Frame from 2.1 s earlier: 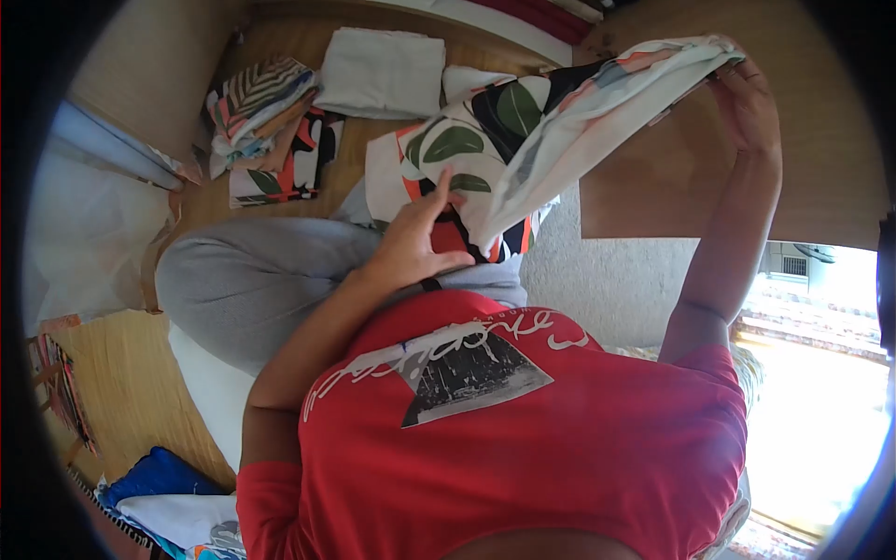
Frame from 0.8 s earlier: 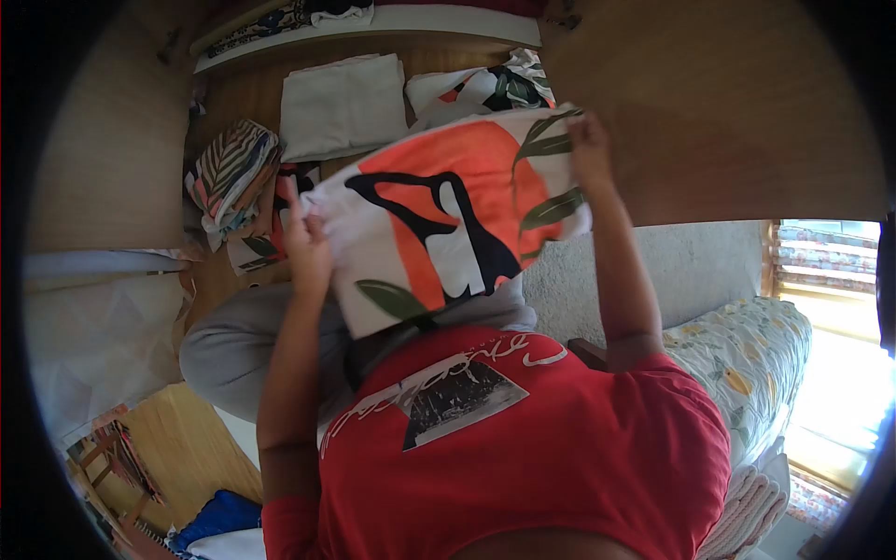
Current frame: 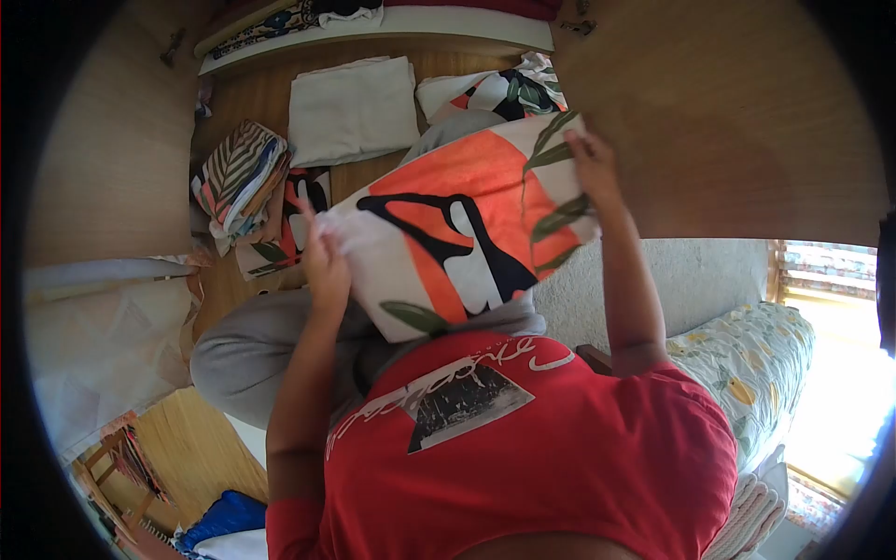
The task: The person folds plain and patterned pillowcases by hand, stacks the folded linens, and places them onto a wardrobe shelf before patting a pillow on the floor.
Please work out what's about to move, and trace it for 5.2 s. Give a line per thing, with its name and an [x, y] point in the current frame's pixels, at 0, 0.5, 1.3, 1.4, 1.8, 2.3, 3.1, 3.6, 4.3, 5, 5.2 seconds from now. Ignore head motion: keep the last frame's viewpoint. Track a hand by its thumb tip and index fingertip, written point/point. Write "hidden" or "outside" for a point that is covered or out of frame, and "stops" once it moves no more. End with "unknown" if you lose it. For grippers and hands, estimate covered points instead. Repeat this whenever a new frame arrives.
orange and black leaf-print pillowcase: [455, 224] [476, 222] [488, 61] [474, 132] [469, 190] [483, 175] [483, 175] [483, 175] hidden hidden hidden
striped fern-print pillowcase: [235, 165] [235, 165] [235, 165] [235, 165] [235, 165] [235, 165] [231, 132] outside [439, 167] stops
yellow and pale blue abstract pillowcase: hidden hidden hidden hidden hidden hidden [238, 185] [241, 174] [171, 369] [203, 401] [203, 401]
palm tree and sun pillowcase: hidden hidden hidden hidden hidden hidden hidden hidden [207, 213] [133, 189] [166, 179]
left hand: [331, 229]/[309, 203] [481, 181]/[471, 114] [397, 30]/outside [411, 166]/[357, 114] [399, 153]/[404, 145] [368, 153]/[355, 143] [231, 197]/[212, 203] [230, 193]/[214, 180] [222, 414]/[179, 415] [84, 209]/[112, 183] [141, 197]/[133, 155]
right hand: [573, 138]/[567, 141] [524, 265]/[507, 293] [666, 97]/[646, 80] [587, 180]/[576, 175] [537, 163]/[534, 169] [520, 89]/[518, 85] [233, 134]/[233, 130] outside [231, 179]/[220, 165] [97, 172]/[115, 154] [130, 164]/[163, 169]

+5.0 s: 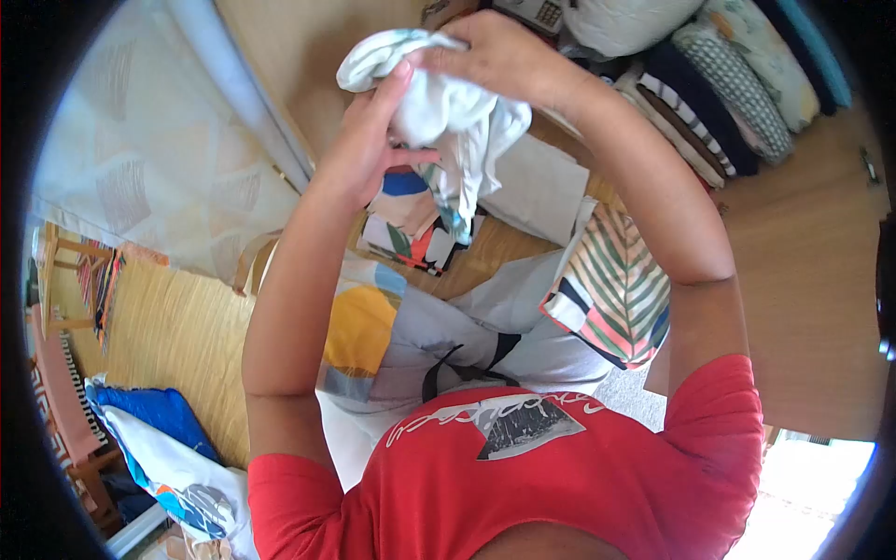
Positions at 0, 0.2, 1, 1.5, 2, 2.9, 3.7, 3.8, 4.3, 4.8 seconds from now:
yellow and pale blue abstract pillowcase: [357, 325] [357, 325] [357, 325] [357, 325] [357, 325] [357, 325] [357, 325] [357, 325] [357, 325] [324, 324]
palm tree and sun pillowcase: [441, 112] [478, 140] [483, 83] [485, 91] [548, 118] [476, 111] [280, 374] [283, 366] [309, 346] [414, 143]
left hand: [403, 71]/[411, 80] [449, 129]/[443, 83] [230, 22]/[245, 1] [234, 1]/outside [566, 28]/[534, 10] outside [209, 430]/[233, 394] [234, 424]/[267, 384] [311, 400]/[312, 384] [268, 336]/[271, 327]
right hand: [428, 60]/[435, 64] [477, 100]/[473, 128] [701, 32]/[697, 24] [678, 60]/[675, 53] [560, 3]/[585, 19] [643, 7]/outside [286, 306]/[282, 294] [283, 317]/[286, 311] [326, 320]/[333, 295] [545, 70]/[487, 69]

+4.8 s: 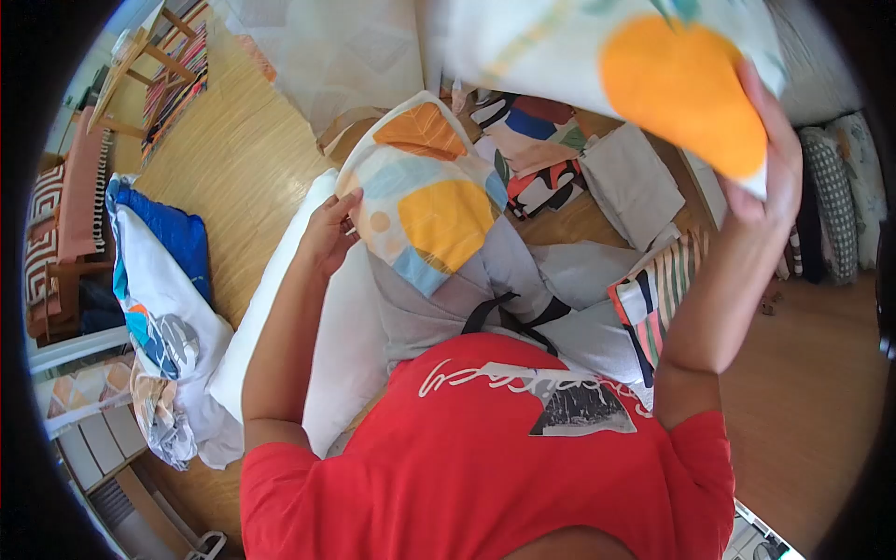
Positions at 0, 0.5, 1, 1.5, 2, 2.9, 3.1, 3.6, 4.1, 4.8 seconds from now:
yellow and pale blue abstract pillowcase: [423, 193] [446, 158] [486, 245] hidden hidden hidden hidden hidden hidden hidden
palm tree and sun pillowcase: [630, 70] [656, 156] [420, 140] [439, 176] stops
maroon, blue and peach abstract pillowcase: [529, 126] [529, 126] [529, 126] [529, 126] [551, 99] [662, 167] stops
orange and black leaf-print pillowcase: [543, 189] [543, 189] [543, 189] [543, 189] [543, 189] [582, 156] [687, 151] [750, 320] [706, 333] [761, 344]
left hand: [348, 185]/[351, 182] [357, 172]/[358, 148] [373, 182]/[362, 156] [386, 168]/[365, 117] [424, 175]/[414, 132] [539, 153]/[547, 148] [577, 108]/[591, 99] [699, 300]/[714, 249] [644, 312]/[667, 276] [698, 211]/[732, 173]
right hand: [749, 80]/[709, 56] [716, 144]/[688, 129] [520, 147]/[496, 139] [509, 171]/[510, 173] [562, 78]/[558, 81] [728, 200]/[718, 194] [724, 202]/[708, 187] [765, 340]/[756, 324] [696, 395]/[691, 409] [732, 338]/[736, 333]

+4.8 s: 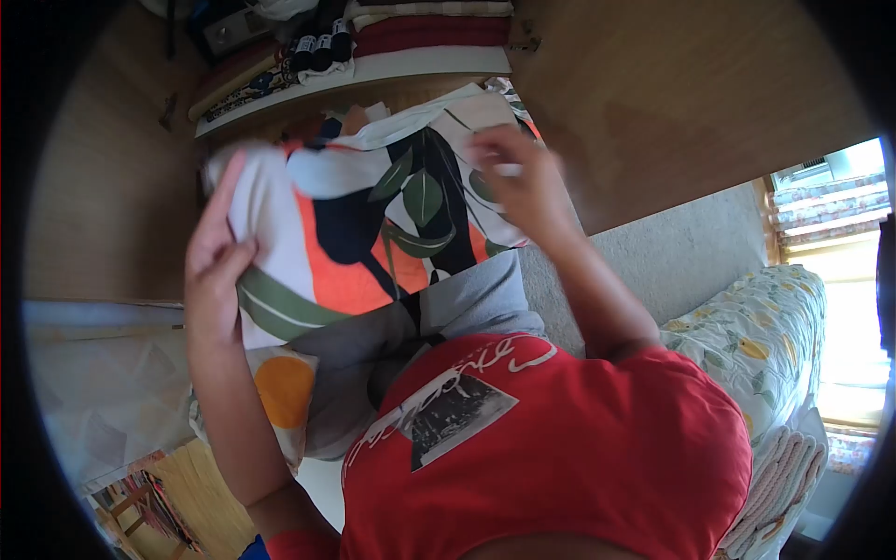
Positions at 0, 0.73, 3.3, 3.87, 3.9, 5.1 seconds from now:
orange and black leaf-print pillowcase: [371, 224] [193, 248] [432, 22] [480, 234] [487, 207] [459, 199]
orange and black leaf-print pillowcase: [490, 119] [456, 178] [433, 22] [481, 236] [488, 208] [459, 199]
left hand: [251, 233]/[235, 153] [52, 254]/[59, 173] unknown
right hand: [478, 153]/[478, 142] [546, 200]/[547, 202] unknown

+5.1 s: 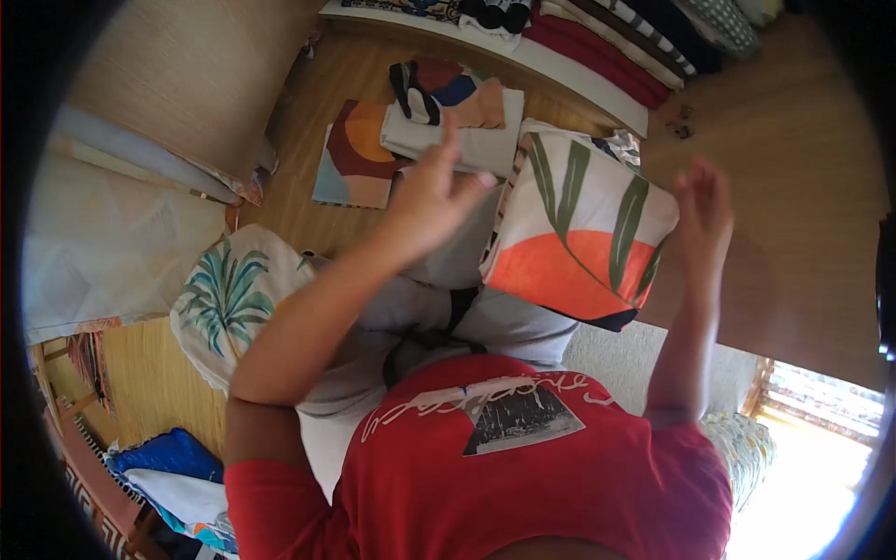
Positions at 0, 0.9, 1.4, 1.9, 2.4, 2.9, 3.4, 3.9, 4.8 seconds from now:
maroon, blue and peach abstract pillowcase: [445, 94] [445, 88] [445, 49] [455, 66] outside [474, 78] [463, 110] stops
sunset and striped leaf pillowcase: [357, 154] [356, 146] [365, 158] [378, 166] [382, 161] [374, 171] [380, 179] [363, 156] [277, 106]
left hand: [482, 173]/[441, 112] [316, 135]/[315, 125] [408, 207]/[422, 158] [391, 142]/[399, 111] [400, 126]/[414, 101] [341, 159]/[331, 137] [332, 162]/[325, 156] [313, 122]/[307, 95] [149, 201]/[141, 194]
right hand: [681, 175]/[692, 160] [480, 70]/[481, 70] [509, 38]/[483, 25] [498, 39]/[485, 33] outside outside [359, 157]/[364, 148] [341, 116]/[337, 100] outside

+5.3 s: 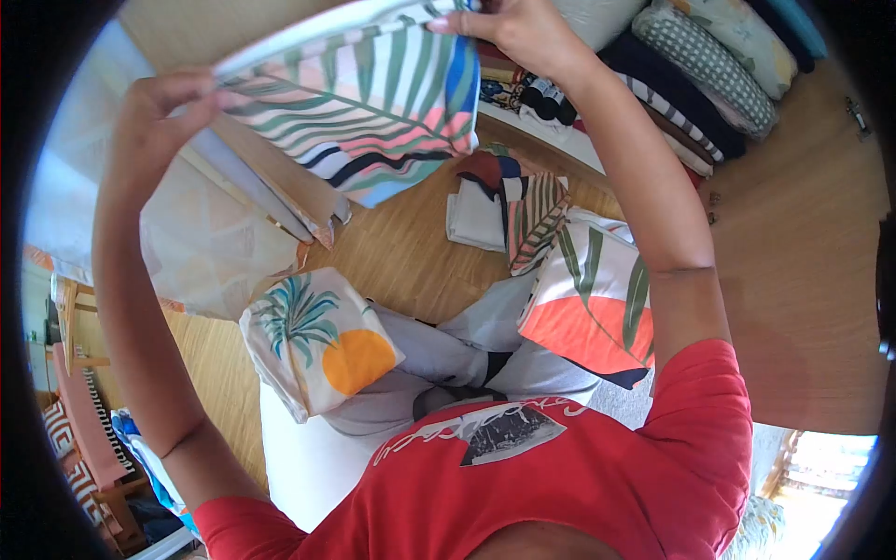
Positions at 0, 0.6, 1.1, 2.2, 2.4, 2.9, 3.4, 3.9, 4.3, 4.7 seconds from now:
maroon, blue and peach abstract pillowcase: [515, 203] [515, 203] [485, 159] [396, 152] [415, 150] [476, 76] [505, 227] [489, 109] [462, 175] [399, 195]
sunset and striped leaf pillowcase: [364, 105] [389, 175] [340, 164] [356, 250] [356, 259] [477, 82] [494, 197] [486, 116] [460, 174] [398, 220]
left hand: [230, 89]/[235, 72] [352, 164]/[387, 129] [341, 146]/[339, 116] [269, 104]/[283, 84] [308, 39]/[313, 30] [423, 46]/[437, 11] [476, 283]/[496, 247] [412, 61]/[386, 25] [404, 88]/[404, 62] [343, 109]/[375, 81]
right hand: [436, 21]/[449, 15] [433, 115]/[435, 115] [463, 79]/[470, 100] [455, 38]/[441, 27] [497, 25]/[488, 8] [563, 49]/[562, 33] [570, 225]/[558, 212] [575, 84]/[575, 68] [400, 72]/[399, 79] [392, 103]/[395, 84]

